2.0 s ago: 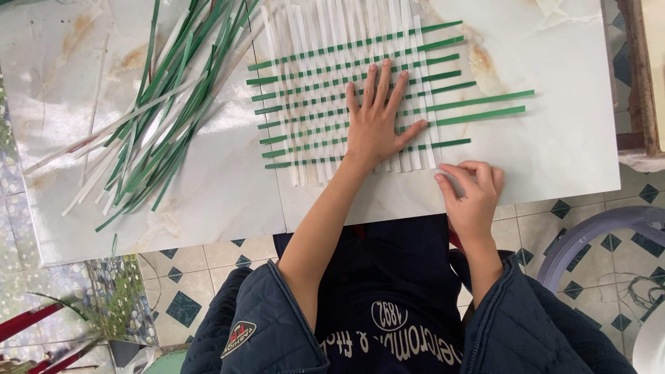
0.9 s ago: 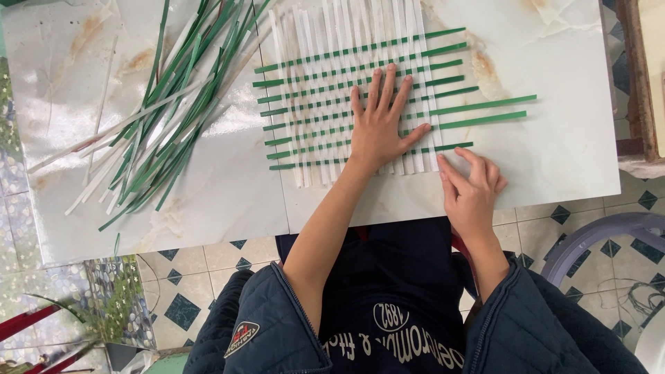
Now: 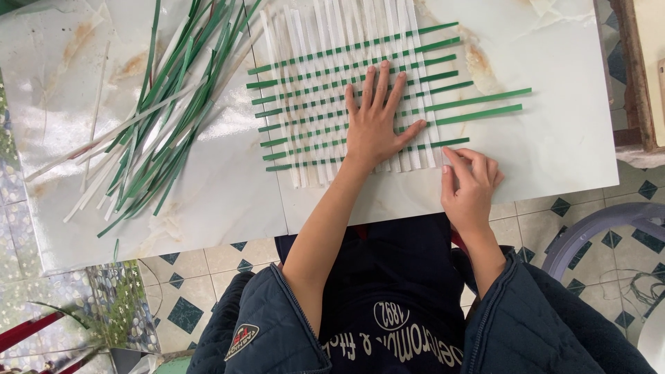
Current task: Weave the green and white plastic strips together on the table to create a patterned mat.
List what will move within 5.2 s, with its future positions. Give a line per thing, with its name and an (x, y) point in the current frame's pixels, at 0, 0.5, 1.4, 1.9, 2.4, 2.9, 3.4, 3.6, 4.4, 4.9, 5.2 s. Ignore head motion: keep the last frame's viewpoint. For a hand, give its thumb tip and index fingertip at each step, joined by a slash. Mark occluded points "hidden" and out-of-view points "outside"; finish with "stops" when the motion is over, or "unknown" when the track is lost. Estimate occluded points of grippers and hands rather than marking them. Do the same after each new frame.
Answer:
left hand: (428, 124)/(404, 72) (435, 142)/(403, 72) (435, 141)/(402, 72) (433, 140)/(402, 73) (434, 146)/(402, 72) (435, 147)/(402, 73) (435, 147)/(402, 72) (435, 146)/(402, 73) (434, 144)/(402, 73) (433, 144)/(402, 73) (426, 125)/(400, 71)
right hand: (447, 167)/(440, 153) (445, 164)/(438, 156) (447, 116)/(440, 107) (440, 96)/(427, 99) (433, 140)/(435, 113) (437, 151)/(437, 133) (436, 155)/(433, 134) (436, 156)/(434, 135) (425, 104)/(422, 100) (431, 103)/(424, 98) (437, 135)/(439, 122)

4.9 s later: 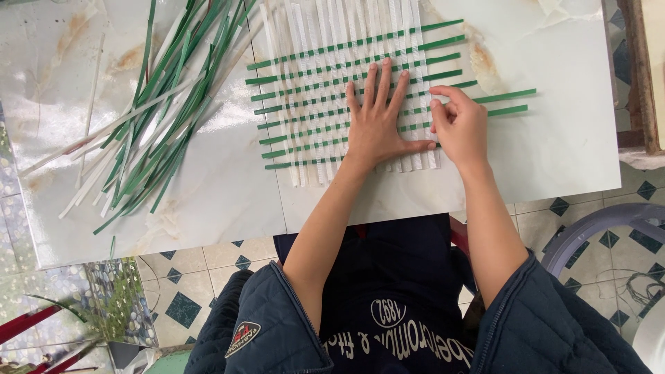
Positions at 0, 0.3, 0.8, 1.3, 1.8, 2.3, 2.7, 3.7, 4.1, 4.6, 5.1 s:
left hand: (437, 145)/(406, 72) (430, 125)/(405, 70) (386, 111)/(381, 71) (374, 161)/(376, 142) (370, 169)/(378, 145) (369, 169)/(378, 149) (329, 165)/(349, 136) (328, 165)/(340, 139) (330, 162)/(341, 138) (337, 162)/(344, 134) (335, 160)/(344, 134)
right hand: (436, 103)/(429, 98) (441, 135)/(444, 123) (430, 152)/(437, 140) (424, 153)/(428, 138) (427, 159)/(421, 131) (423, 154)/(419, 140) (424, 152)/(418, 136) (425, 152)/(419, 137) (426, 152)/(419, 135) (405, 134)/(406, 141) (530, 144)/(512, 150)

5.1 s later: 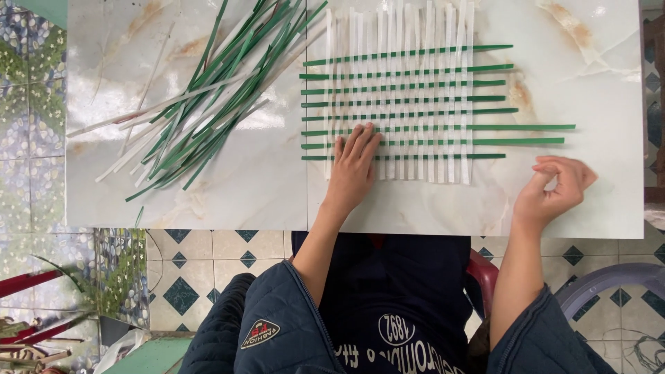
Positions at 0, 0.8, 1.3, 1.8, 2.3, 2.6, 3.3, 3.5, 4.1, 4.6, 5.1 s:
left hand: (367, 160)/(380, 136) (287, 178)/(276, 161) (288, 183)/(279, 168) (291, 180)/(285, 167) (292, 178)/(285, 164) (293, 176)/(286, 162) (294, 171)/(286, 159) (297, 174)/(288, 160) (440, 168)/(435, 139) stops
right hand: (559, 168)/(540, 173) (565, 161)/(565, 153) (503, 187)/(507, 183) (492, 185)/(493, 183) (493, 184)/(494, 184) (491, 181)/(496, 176) (490, 178)/(495, 178) (491, 178)/(501, 174) (489, 140)/(504, 127) (481, 127)/(494, 117) (491, 145)/(497, 133)

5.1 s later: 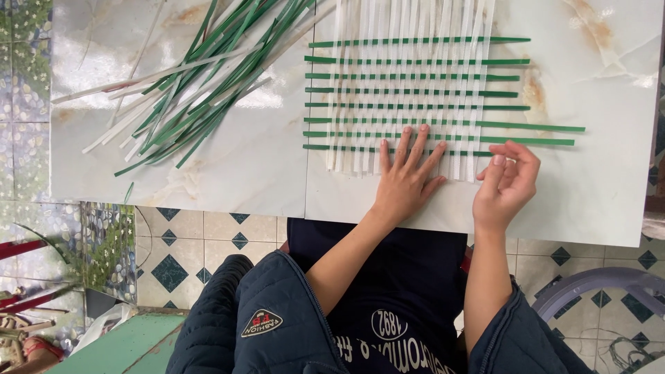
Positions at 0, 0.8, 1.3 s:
left hand: (444, 178)/(445, 145) (229, 104)/(215, 86) (215, 94)/(224, 72)
right hand: (501, 157)/(509, 145) (502, 168)/(499, 167) (503, 169)/(500, 169)

